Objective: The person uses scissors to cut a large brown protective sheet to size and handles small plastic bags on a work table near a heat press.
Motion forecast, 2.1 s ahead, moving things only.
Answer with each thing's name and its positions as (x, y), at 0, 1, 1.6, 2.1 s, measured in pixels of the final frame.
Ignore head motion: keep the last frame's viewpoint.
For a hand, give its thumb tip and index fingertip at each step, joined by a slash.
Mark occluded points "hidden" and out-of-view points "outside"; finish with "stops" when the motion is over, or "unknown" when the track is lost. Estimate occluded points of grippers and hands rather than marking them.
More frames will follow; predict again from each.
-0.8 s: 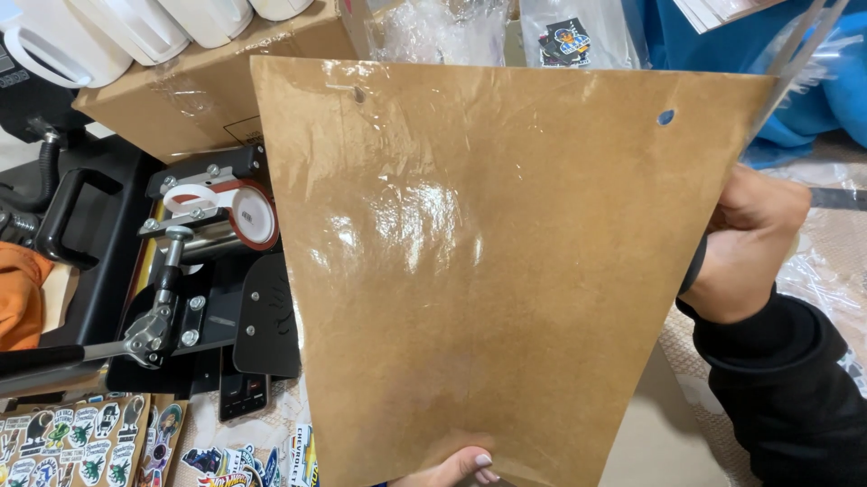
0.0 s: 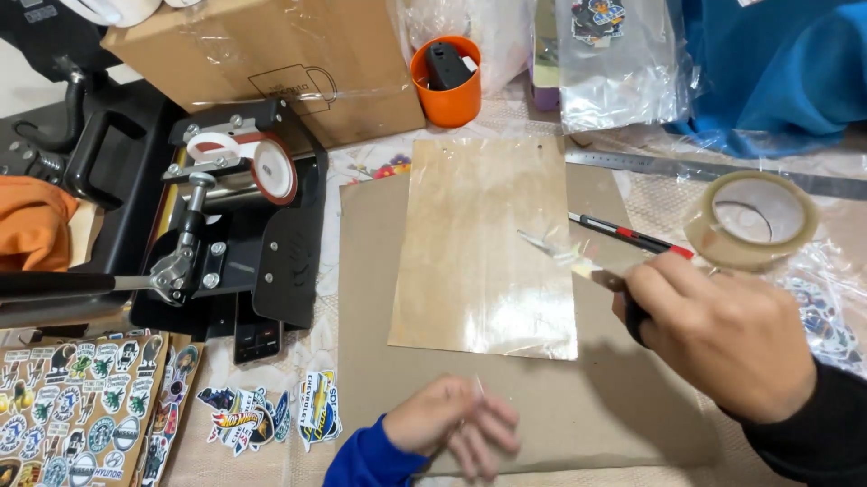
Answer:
black-handled scissors: (596, 275) (640, 310) (589, 326) (509, 352)
clear tape scrap: (477, 392) (486, 298) (502, 270) (580, 276)
left hand: (492, 408)/(509, 413) (446, 303)/(494, 279) (458, 372)/(480, 277) (503, 427)/(531, 277)
right hand: (629, 275)/(657, 299) (655, 343)/(651, 285) (536, 310)/(538, 279) (586, 312)/(589, 270)

